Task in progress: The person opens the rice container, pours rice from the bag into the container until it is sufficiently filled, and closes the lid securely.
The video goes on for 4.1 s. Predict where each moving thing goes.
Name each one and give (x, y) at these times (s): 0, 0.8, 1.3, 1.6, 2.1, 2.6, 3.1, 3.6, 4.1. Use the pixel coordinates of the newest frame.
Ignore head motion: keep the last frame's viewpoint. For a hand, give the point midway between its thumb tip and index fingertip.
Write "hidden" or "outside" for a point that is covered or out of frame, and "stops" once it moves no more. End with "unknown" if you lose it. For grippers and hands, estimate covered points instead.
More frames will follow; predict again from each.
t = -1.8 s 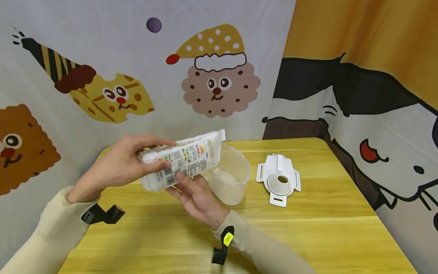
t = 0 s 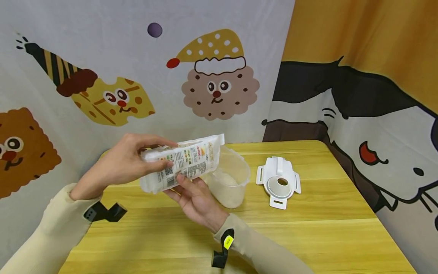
left hand: (174, 157) (176, 156) (177, 155) (177, 154) (178, 154) (179, 153) (180, 154) stops

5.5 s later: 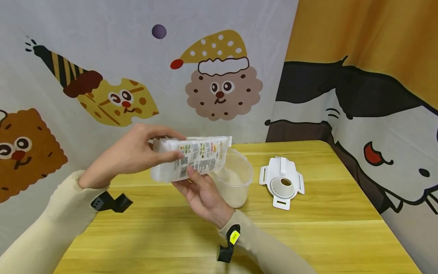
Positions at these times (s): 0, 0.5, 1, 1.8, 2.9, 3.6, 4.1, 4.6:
white printed rice bag: (191, 158) (192, 157) (192, 156) (195, 156) (199, 154) (201, 154) (205, 146) (213, 141)
left hand: (184, 150) (185, 147) (184, 146) (190, 148) (198, 146) (200, 145) (194, 131) (201, 139)
right hand: (186, 162) (187, 161) (186, 161) (175, 202) (212, 142) (212, 145) (221, 140) (231, 137)

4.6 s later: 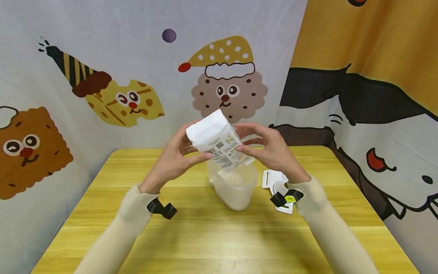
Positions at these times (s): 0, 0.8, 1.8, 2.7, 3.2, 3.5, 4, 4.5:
white printed rice bag: (220, 142) (224, 138) (229, 136) (224, 135) (233, 132) (241, 129) (254, 133) (273, 140)
left hand: (208, 139) (212, 134) (225, 149) (221, 149) (217, 152) (211, 157) (212, 169) (216, 173)
right hand: (237, 138) (240, 132) (245, 131) (244, 143) (251, 141) (257, 138) (268, 138) (285, 143)

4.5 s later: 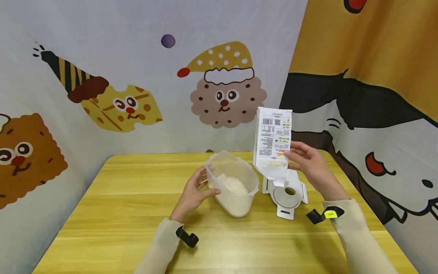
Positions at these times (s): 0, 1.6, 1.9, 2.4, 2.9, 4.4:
white printed rice bag: (273, 145) hidden (324, 183) (324, 185) (316, 188) (316, 188)

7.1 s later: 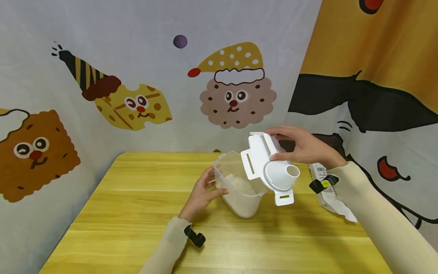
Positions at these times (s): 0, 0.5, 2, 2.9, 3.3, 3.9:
white container lid with spout: (270, 165) (255, 167) (243, 176) stops
right hand: (270, 147) (251, 149) (231, 160) (231, 159) (233, 157) (242, 162)

